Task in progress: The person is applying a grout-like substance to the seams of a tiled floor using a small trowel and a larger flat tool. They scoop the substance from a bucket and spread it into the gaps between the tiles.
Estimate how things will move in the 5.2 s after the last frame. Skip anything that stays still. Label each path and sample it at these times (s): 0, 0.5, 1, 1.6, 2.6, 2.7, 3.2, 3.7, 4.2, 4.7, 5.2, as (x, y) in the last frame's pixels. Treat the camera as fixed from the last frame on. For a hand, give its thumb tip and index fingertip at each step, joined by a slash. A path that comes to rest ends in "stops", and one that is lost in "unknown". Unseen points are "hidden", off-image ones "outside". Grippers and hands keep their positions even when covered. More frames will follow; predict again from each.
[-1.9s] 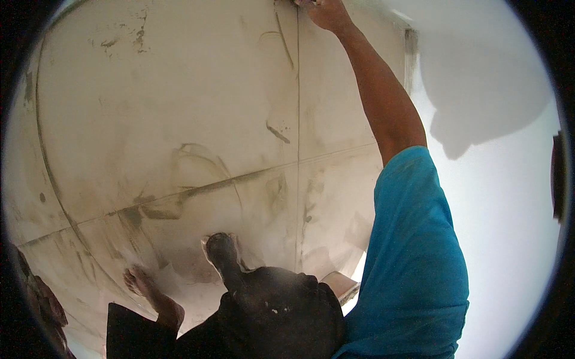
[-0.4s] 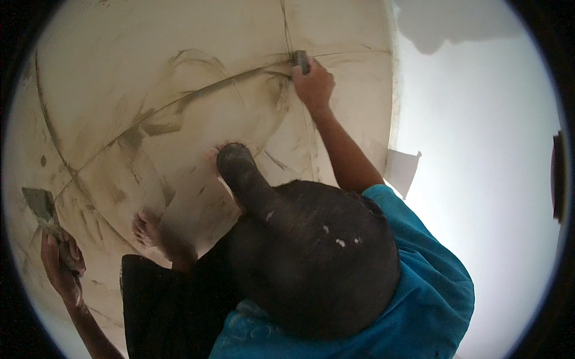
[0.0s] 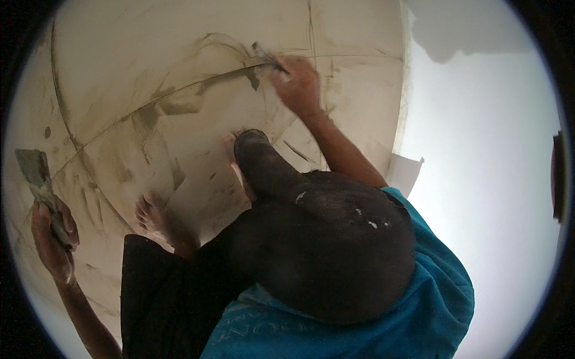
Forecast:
metal putty knife: (40, 187) (44, 197) (40, 195) (46, 163) (65, 102) (62, 102) (67, 94) (52, 105) (64, 170) (65, 152) (38, 138)
grey rectangular grout spreader: (268, 57) (300, 73) (201, 78) (298, 58) (262, 78) (261, 84) (196, 94) (201, 94) (72, 169) (193, 103) (285, 64)
left hand: (42, 202)/(58, 209) (45, 213)/(60, 215) (46, 211)/(62, 212) (46, 177)/(60, 171) (62, 116)/(78, 114) (59, 118)/(73, 116) (63, 109)/(78, 110) (50, 122)/(65, 119) (68, 163)/(50, 153) (68, 150)/(60, 138) (50, 147)/(51, 144)
right hand: (273, 74)/(274, 55) (297, 79)/(306, 74) (217, 91)/(216, 79) (293, 62)/(303, 53) (270, 92)/(263, 78) (276, 99)/(271, 84) (193, 109)/(199, 90) (208, 95)/(207, 81) (77, 165)/(72, 144) (219, 87)/(196, 75) (293, 77)/(295, 59)

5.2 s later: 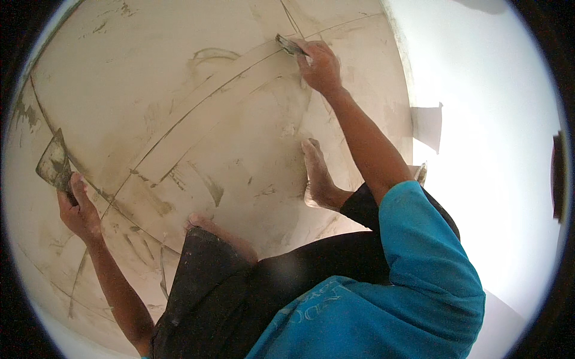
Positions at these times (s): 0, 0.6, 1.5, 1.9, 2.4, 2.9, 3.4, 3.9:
metal putty knife: (58, 171) (58, 172) (53, 169) (47, 180) (47, 185) (50, 218) (53, 229) (48, 218)
grey rectangular grout spreader: (290, 45) (256, 73) (243, 74) (268, 67) (202, 102) (220, 77) (177, 135) (151, 170)
left hand: (74, 176)/(75, 175) (74, 178)/(76, 178) (71, 177)/(73, 178) (65, 187)/(70, 187) (65, 180)/(62, 184) (67, 209)/(63, 210) (67, 215)/(67, 219) (61, 206)/(62, 206)
right hand: (301, 55)/(298, 38) (257, 84)/(258, 66) (260, 87)/(253, 71) (276, 78)/(277, 69) (220, 113)/(212, 101) (225, 90)/(226, 77) (181, 147)/(182, 132) (168, 172)/(159, 164)

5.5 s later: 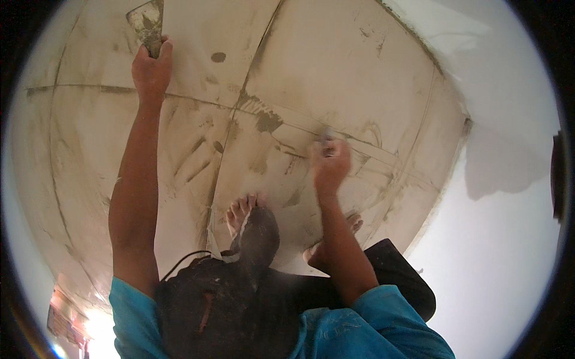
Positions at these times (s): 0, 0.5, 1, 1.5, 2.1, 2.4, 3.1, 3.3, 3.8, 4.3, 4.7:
metal putty knife: (149, 30) outside outside (174, 8) (168, 4) outside (166, 1) (161, 9) (162, 9) (161, 9) (162, 4)
grey rectangular grout spreader: (327, 142) (313, 37) outside outside outside outside outside (386, 4) (400, 19) outside outside
left hand: (169, 39)/(160, 42) (184, 1)/(170, 11) (184, 9)/(172, 15) (186, 18)/(166, 18) (185, 11)/(170, 15) (187, 6)/(174, 14) (184, 10)/(171, 17) (177, 16)/(164, 21) (176, 18)/(165, 21) (179, 16)/(167, 21) (179, 13)/(168, 19)
right hand: (316, 145)/(325, 146) (318, 43)/(316, 41) outside outside outside outside outside (380, 1)/(387, 4) (392, 17)/(397, 17) outside outside

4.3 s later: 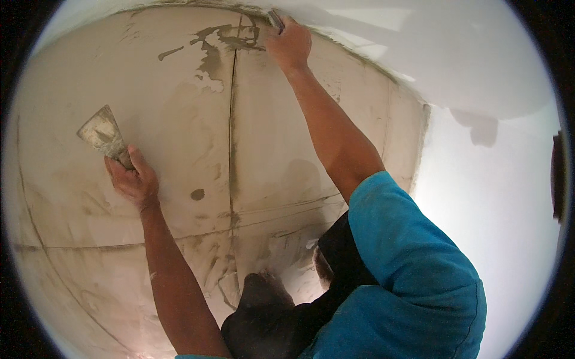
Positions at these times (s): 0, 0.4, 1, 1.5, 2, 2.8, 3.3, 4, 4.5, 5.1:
metal putty knife: (107, 139) (105, 137) (110, 131) (108, 134) (109, 134) (112, 128) (112, 133) (112, 138) (117, 146) (107, 137)
grey rectangular grout spreader: (275, 22) (241, 25) (234, 56) (230, 47) (229, 65) hidden hidden (183, 88) (193, 190) (225, 233)
left hand: (131, 146)/(120, 149) (130, 145)/(120, 150) (133, 142)/(124, 148) (131, 143)/(122, 149) (134, 141)/(124, 147) (135, 138)/(122, 146) (136, 135)/(121, 144) (132, 137)/(123, 147) (124, 135)/(118, 144) (125, 134)/(116, 140)
right hand: (276, 30)/(281, 24) (251, 32)/(245, 19) (233, 66)/(239, 53) (234, 61)/(241, 50) (236, 64)/(244, 54) (187, 34)/(185, 20) (222, 40)/(215, 25) (200, 90)/(191, 78) (211, 177)/(194, 183) (239, 247)/(223, 243)

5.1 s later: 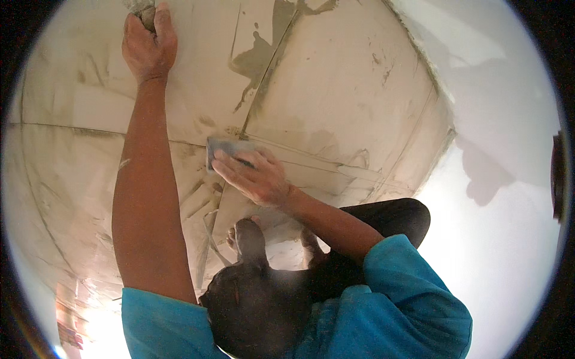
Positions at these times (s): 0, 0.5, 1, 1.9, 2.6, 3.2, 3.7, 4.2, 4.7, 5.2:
metal putty knife: (142, 7) outside (140, 2) (146, 19) outside hidden outside outside outside outside
grey rectangular grout spreader: (226, 154) (241, 62) (315, 18) (270, 100) (240, 169) (367, 182) (295, 167) (390, 181) (282, 146) (294, 179)
left hand: (163, 8)/(148, 16) (167, 10)/(150, 27) (169, 9)/(152, 27) (166, 11)/(148, 21) (158, 15)/(142, 29) (128, 5)/(118, 4) (128, 3)/(117, 2) (131, 6)/(122, 2) (141, 1)/outside outside
right hand: (235, 177)/(220, 163) (244, 77)/(249, 49) (315, 24)/(326, 13) (294, 107)/(281, 89) (243, 189)/(240, 169) (359, 187)/(366, 187) (286, 177)/(295, 172) (385, 182)/(390, 180) (270, 166)/(287, 152) (303, 186)/(295, 175)

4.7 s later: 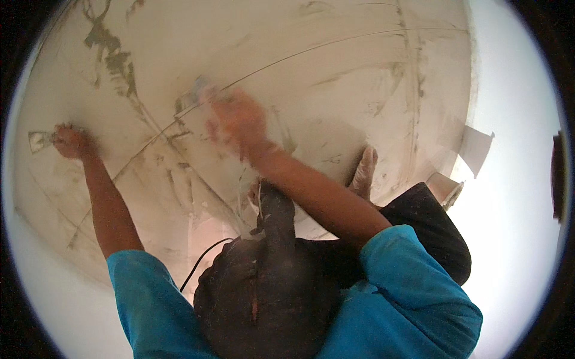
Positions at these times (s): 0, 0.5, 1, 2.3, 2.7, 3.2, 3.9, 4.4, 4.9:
metal putty knife: (42, 140) (40, 143) outside (412, 103) stops
grey rectangular grout spreader: (203, 92) (230, 111) (462, 96) (397, 185) (412, 176) (393, 189) (366, 206) (392, 188) (395, 197)
left hand: (67, 125)/(61, 129) (63, 127)/(58, 132) outside (400, 117)/(394, 115) stops
right hand: (214, 117)/(211, 93) (245, 110)/(234, 105) (481, 112)/(472, 91) (392, 194)/(397, 186) (407, 183)/(411, 177) (386, 199)/(396, 191) (368, 212)/(373, 203) (388, 199)/(393, 192) (390, 204)/(396, 197)

